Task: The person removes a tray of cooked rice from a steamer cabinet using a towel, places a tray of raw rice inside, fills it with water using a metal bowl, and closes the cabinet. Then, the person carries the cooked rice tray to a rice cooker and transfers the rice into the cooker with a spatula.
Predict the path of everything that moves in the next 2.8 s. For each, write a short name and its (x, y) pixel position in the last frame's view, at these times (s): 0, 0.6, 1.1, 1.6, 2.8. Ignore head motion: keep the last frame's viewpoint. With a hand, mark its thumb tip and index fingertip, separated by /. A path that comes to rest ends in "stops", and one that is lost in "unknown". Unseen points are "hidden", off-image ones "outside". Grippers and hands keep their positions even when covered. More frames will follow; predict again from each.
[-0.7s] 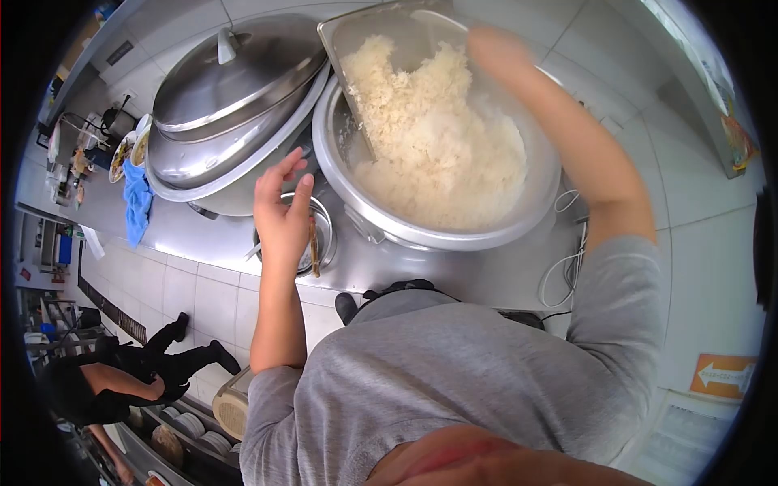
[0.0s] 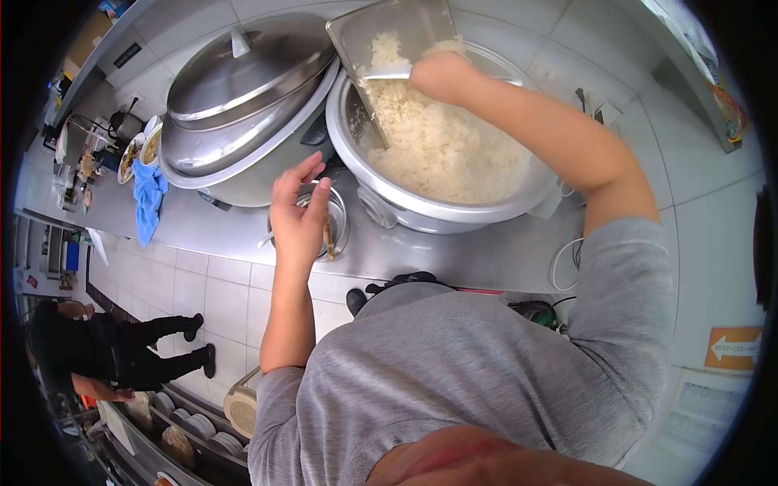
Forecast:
white plastic rice spatula: (419, 74) (431, 15) (482, 79) (433, 81) (461, 32)
left hand: (325, 182)/(317, 157) (315, 201)/(305, 177) (313, 196)/(305, 174) (333, 198)/(326, 175) (304, 213)/(296, 194)
right hand: (433, 83)/(434, 85) (422, 38)/(424, 38) (470, 83)/(471, 84) (426, 96)/(426, 94) (458, 39)/(461, 39)

